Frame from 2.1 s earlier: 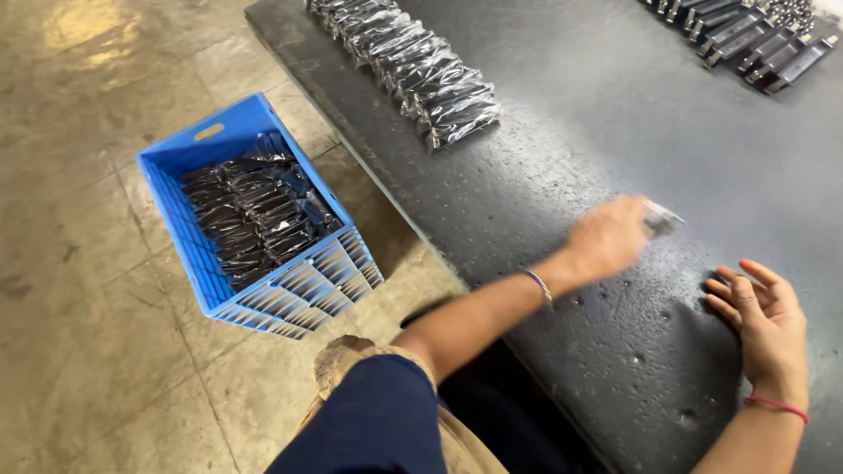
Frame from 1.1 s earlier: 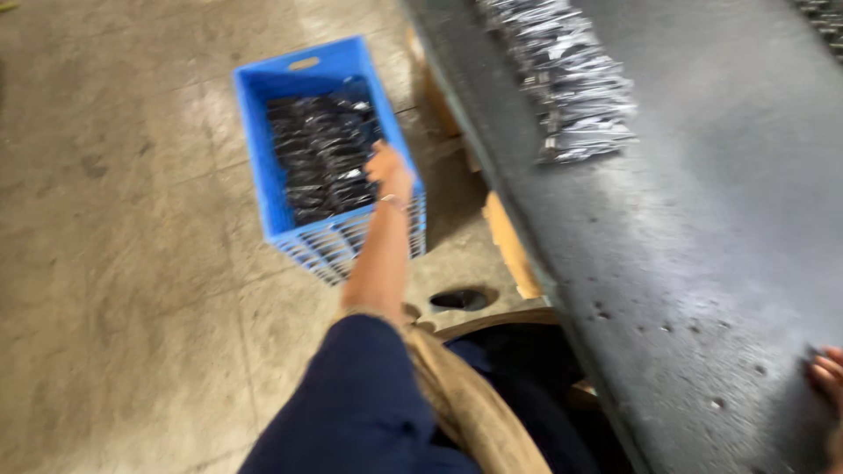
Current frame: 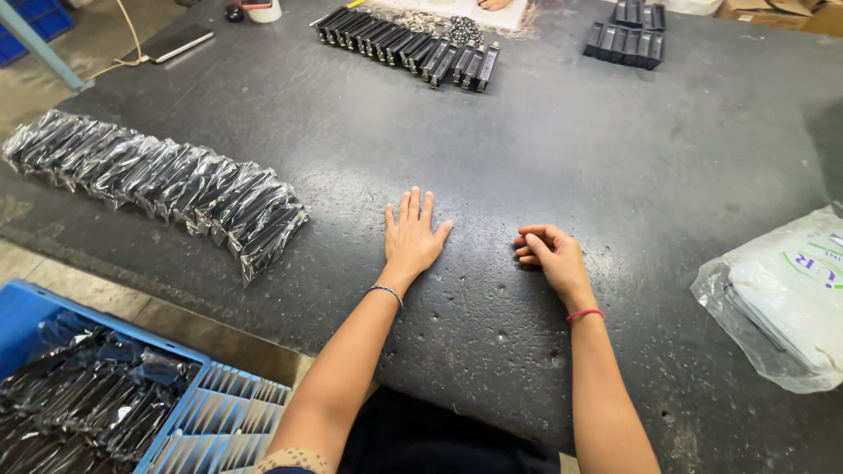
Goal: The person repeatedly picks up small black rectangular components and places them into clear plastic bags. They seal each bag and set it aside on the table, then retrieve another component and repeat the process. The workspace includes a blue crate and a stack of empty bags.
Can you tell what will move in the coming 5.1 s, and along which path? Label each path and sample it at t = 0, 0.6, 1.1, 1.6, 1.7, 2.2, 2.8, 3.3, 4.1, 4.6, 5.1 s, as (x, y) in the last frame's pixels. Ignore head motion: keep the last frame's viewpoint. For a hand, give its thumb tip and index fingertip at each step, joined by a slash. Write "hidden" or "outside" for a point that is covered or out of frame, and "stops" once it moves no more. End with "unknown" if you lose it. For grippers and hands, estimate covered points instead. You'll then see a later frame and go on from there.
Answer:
left hand: (452, 223)/(428, 190) (438, 221)/(409, 188) (440, 221)/(411, 188) (444, 219)/(419, 187) (444, 219)/(420, 188) (444, 222)/(422, 192) (442, 223)/(423, 197) (442, 224)/(423, 196) (436, 225)/(417, 198) (434, 226)/(417, 200) (508, 221)/(499, 192)
right hand: (528, 235)/(520, 231) (540, 226)/(533, 221) (542, 229)/(537, 223) (548, 227)/(543, 222) (549, 228)/(544, 223) (551, 237)/(546, 230) (550, 237)/(544, 231) (551, 239)/(545, 233) (542, 241)/(537, 234) (540, 243)/(534, 237) (534, 237)/(528, 228)

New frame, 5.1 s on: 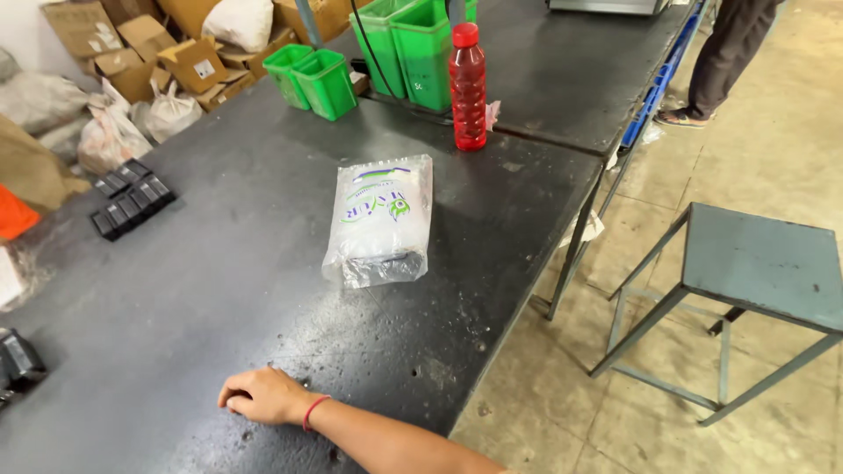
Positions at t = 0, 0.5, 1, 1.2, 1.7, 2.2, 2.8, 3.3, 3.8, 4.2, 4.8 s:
small clear plastic bag: hidden hidden hidden hidden hidden hidden (350, 300) outside (194, 456) (222, 452) (246, 453)
left hand: (209, 408)/(172, 406) (193, 458)/(143, 466) outside outside outside outside/(153, 472) (160, 472)/(144, 465) (172, 463)/(174, 441) outside outside (175, 413)/(175, 412)
right hand: (221, 402)/(212, 403) (222, 387)/(214, 387) (365, 284)/(353, 278) (365, 238)/(350, 212) (348, 235)/(345, 225) (348, 235)/(352, 231) (334, 306)/(331, 306) (150, 471)/(152, 458) (211, 398)/(213, 394) (204, 393)/(205, 392) (199, 406)/(197, 400)

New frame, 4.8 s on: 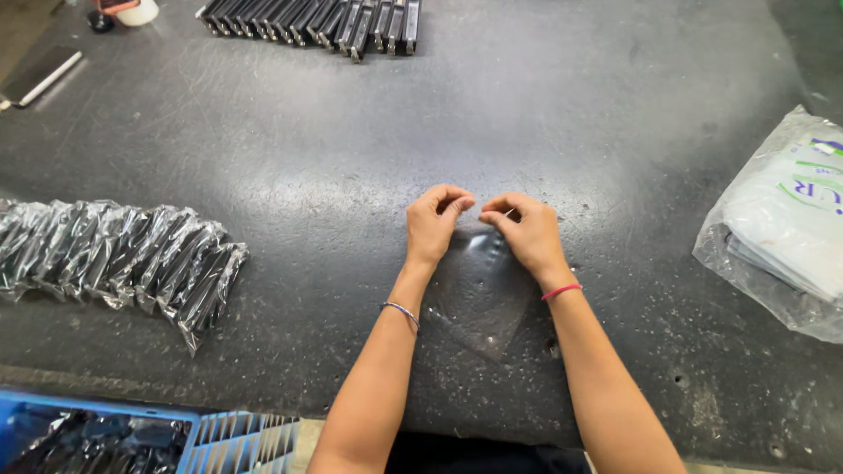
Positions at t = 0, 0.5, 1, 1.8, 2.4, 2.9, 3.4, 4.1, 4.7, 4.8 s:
small clear plastic bag: (479, 283) (477, 266) (479, 281) (479, 274) (474, 285) (483, 256) (462, 273) (580, 213) (561, 202) (559, 201)
left hand: (468, 200)/(468, 198) (465, 192)/(468, 192) (469, 194)/(469, 194) (472, 190)/(475, 193) (454, 188)/(452, 196) (428, 176)/(418, 201) (461, 190)/(462, 211) (546, 270)/(532, 289) (542, 262)/(535, 283) (534, 264)/(531, 280)
right hand: (487, 215)/(488, 208) (490, 195)/(492, 196) (487, 196)/(485, 206) (492, 189)/(493, 212) (492, 203)/(475, 212) (551, 180)/(521, 205) (474, 253)/(459, 247) (551, 174)/(579, 166) (510, 179)/(587, 131) (513, 183)/(581, 138)

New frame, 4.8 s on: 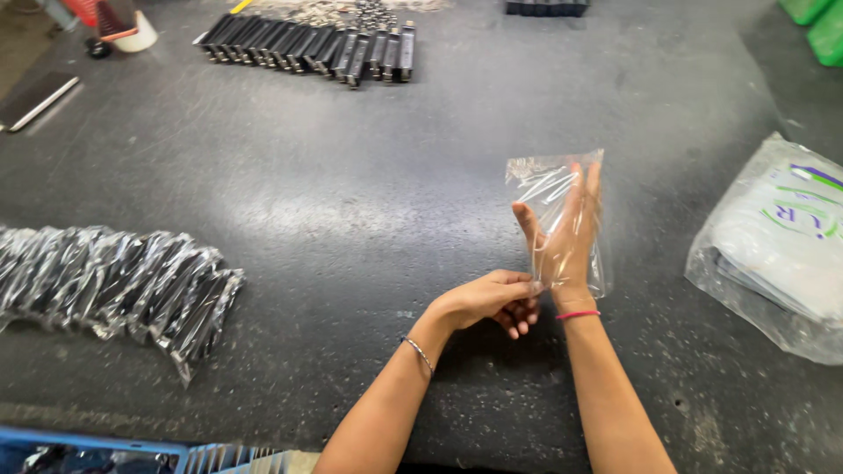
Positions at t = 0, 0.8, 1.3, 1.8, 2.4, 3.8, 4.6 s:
small clear plastic bag: (558, 224) (513, 226) (510, 240) (511, 239) (501, 241) (516, 242) (513, 243)
left hand: (535, 285)/(533, 301) (420, 194)/(412, 192) (455, 216)/(437, 198) (455, 220)/(448, 212) (459, 217)/(449, 219) (425, 197)/(426, 204) (424, 198)/(428, 207)
right hand: (514, 207)/(578, 163) (466, 233)/(497, 186) (468, 242)/(487, 205) stops

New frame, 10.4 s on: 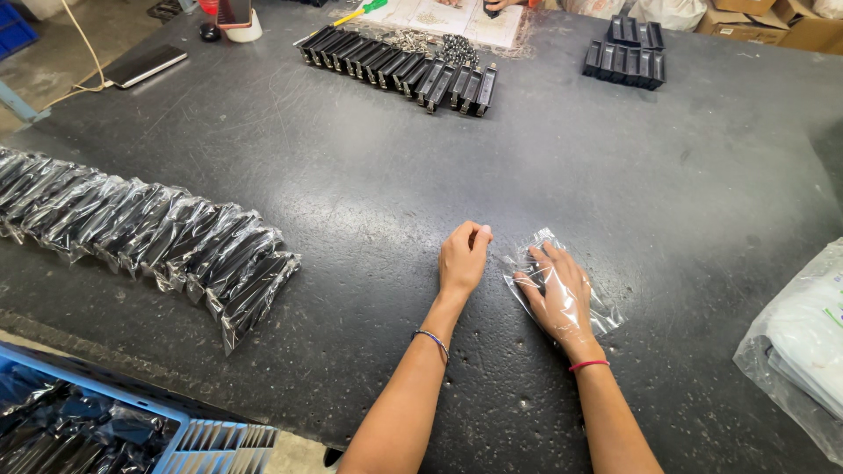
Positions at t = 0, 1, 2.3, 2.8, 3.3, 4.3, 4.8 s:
small clear plastic bag: (560, 284) (558, 287) (514, 281) (484, 287) (457, 264) (473, 252) (507, 216)
left hand: (486, 227)/(485, 236) (486, 229)/(485, 237) (459, 223)/(471, 223) (462, 232)/(461, 229) (436, 222)/(433, 224) (417, 225)/(420, 217) (533, 275)/(537, 238)
right hand: (517, 278)/(534, 250) (516, 280)/(533, 251) (481, 298)/(500, 245) (462, 293)/(478, 250) (469, 285)/(473, 255) (488, 307)/(524, 232) (530, 264)/(554, 226)

